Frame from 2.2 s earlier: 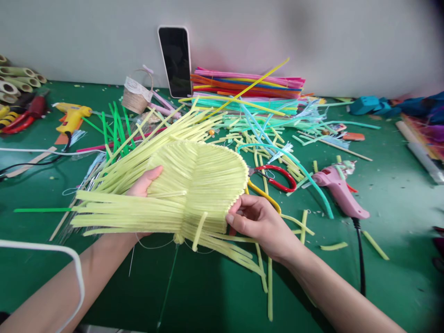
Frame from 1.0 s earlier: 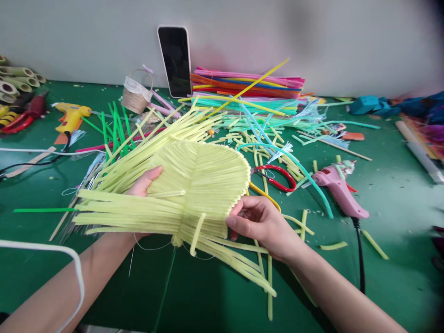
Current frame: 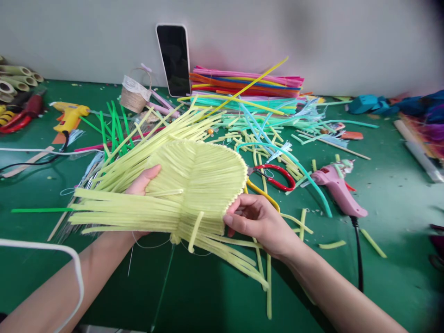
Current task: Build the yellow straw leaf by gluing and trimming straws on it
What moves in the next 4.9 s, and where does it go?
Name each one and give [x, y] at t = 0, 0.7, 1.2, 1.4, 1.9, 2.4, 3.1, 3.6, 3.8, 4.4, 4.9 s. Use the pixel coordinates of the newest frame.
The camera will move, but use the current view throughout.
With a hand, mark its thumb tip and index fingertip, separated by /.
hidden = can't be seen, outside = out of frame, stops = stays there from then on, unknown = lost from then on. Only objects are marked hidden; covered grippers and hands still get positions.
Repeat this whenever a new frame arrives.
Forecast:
yellow straw leaf: [189, 186] [190, 185] [186, 182] [187, 184] [189, 185] [191, 183] [188, 184] [188, 182] [188, 181] [212, 150] [205, 162]
left hand: [162, 168]/[177, 165] [156, 168]/[170, 163] [153, 165]/[173, 160] [155, 165]/[172, 162] [158, 167]/[175, 163] [160, 168]/[183, 165] [160, 166]/[179, 163] [161, 167]/[177, 161] [159, 163]/[172, 159] [134, 153]/[183, 157] [197, 189]/[203, 182]
right hand: [219, 229]/[228, 222] [222, 218]/[230, 216] [228, 205]/[224, 210] [224, 209]/[225, 212] [221, 215]/[230, 214] [224, 212]/[233, 212] [217, 219]/[224, 217] [227, 199]/[226, 217] [219, 218]/[226, 221] [241, 186]/[239, 194] [226, 201]/[226, 208]

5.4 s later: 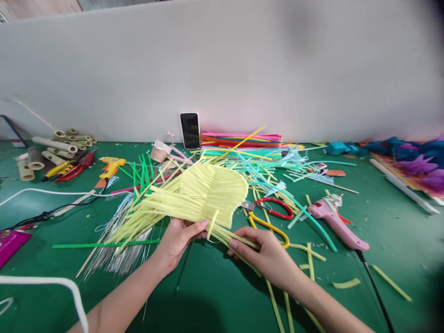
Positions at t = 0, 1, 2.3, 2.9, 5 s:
yellow straw leaf: [210, 192] [212, 192] [199, 194] [182, 193] [140, 194]
scissors with red and yellow handles: [262, 214] [262, 214] [262, 214] [262, 214] [227, 260]
left hand: [209, 221]/[207, 210] [207, 217]/[207, 217] [204, 218]/[203, 211] [193, 211]/[190, 234] [159, 207]/[173, 228]
right hand: [229, 239]/[229, 248] [226, 238]/[228, 253] [262, 222]/[261, 215] [231, 229]/[230, 232] [223, 274]/[206, 262]

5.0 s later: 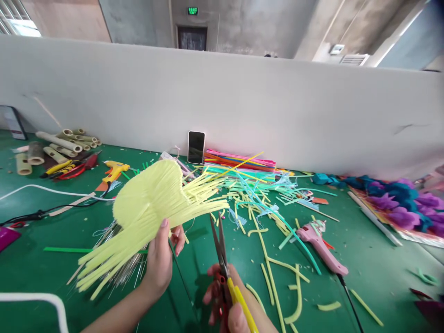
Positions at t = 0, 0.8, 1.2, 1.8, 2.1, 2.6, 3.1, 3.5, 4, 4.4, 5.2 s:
yellow straw leaf: [151, 203] [173, 208] [175, 207] [174, 206] [173, 204] [171, 202] [190, 201] [193, 203] [200, 205] [201, 207] [202, 208]
scissors with red and yellow handles: [226, 273] [226, 259] [225, 258] [226, 257] [227, 257] [229, 263] [250, 235] [245, 227] stops
left hand: [167, 217]/[177, 239] [186, 228]/[189, 258] [188, 228]/[189, 259] [191, 227]/[192, 253] [188, 229]/[191, 255] [185, 225]/[188, 253] [194, 223]/[193, 230] [200, 228]/[199, 231] [205, 232]/[206, 227] [204, 226]/[199, 210] [203, 226]/[200, 217]
right hand: [226, 284]/[205, 275] [216, 263]/[209, 264] [210, 260]/[207, 266] [216, 249]/[215, 269] [210, 251]/[213, 268] [209, 249]/[219, 271] [240, 246]/[250, 236] [231, 235]/[225, 236] [224, 239]/[224, 235] [223, 243]/[223, 240] [224, 248]/[223, 241]

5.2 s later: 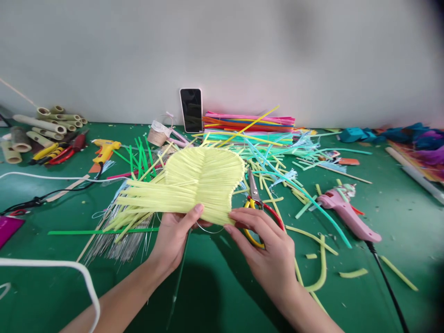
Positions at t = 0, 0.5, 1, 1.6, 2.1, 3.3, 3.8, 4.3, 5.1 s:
yellow straw leaf: [202, 182] [199, 180] [200, 175] [217, 182] [235, 194] [188, 164] [241, 218] [237, 213] [233, 212]
left hand: [204, 203]/[202, 192] [199, 202]/[199, 193] [202, 205]/[201, 198] [207, 211]/[206, 203] [216, 216]/[215, 205] [194, 196]/[194, 193] [196, 216]/[213, 203] [177, 200]/[185, 176] [199, 207]/[198, 212]
right hand: [231, 226]/[230, 218] [243, 222]/[241, 207] [244, 215]/[244, 205] [249, 209]/[246, 203] [234, 221]/[234, 195] [254, 210]/[251, 197] [298, 196]/[254, 194] [278, 201]/[265, 185] [271, 201]/[262, 188]

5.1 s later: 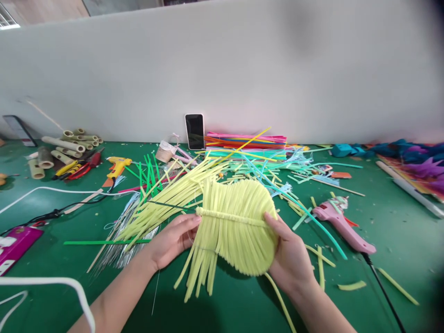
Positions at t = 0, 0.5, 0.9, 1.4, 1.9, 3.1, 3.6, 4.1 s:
yellow straw leaf: [232, 223] [234, 221] [233, 223] [236, 220] [239, 219] [231, 274] [227, 251] [224, 241]
left hand: [201, 218]/[200, 222] [215, 242]/[218, 237] [220, 249]/[219, 238] [222, 241]/[221, 232] [198, 209]/[206, 211] [208, 226]/[204, 234] [184, 199]/[201, 210] unknown
right hand: [264, 212]/[257, 200] [261, 212]/[256, 200] [261, 213]/[256, 203] [265, 214]/[258, 203] [266, 214]/[256, 204] [249, 233]/[235, 226] [250, 226]/[238, 217] [247, 221]/[235, 214]

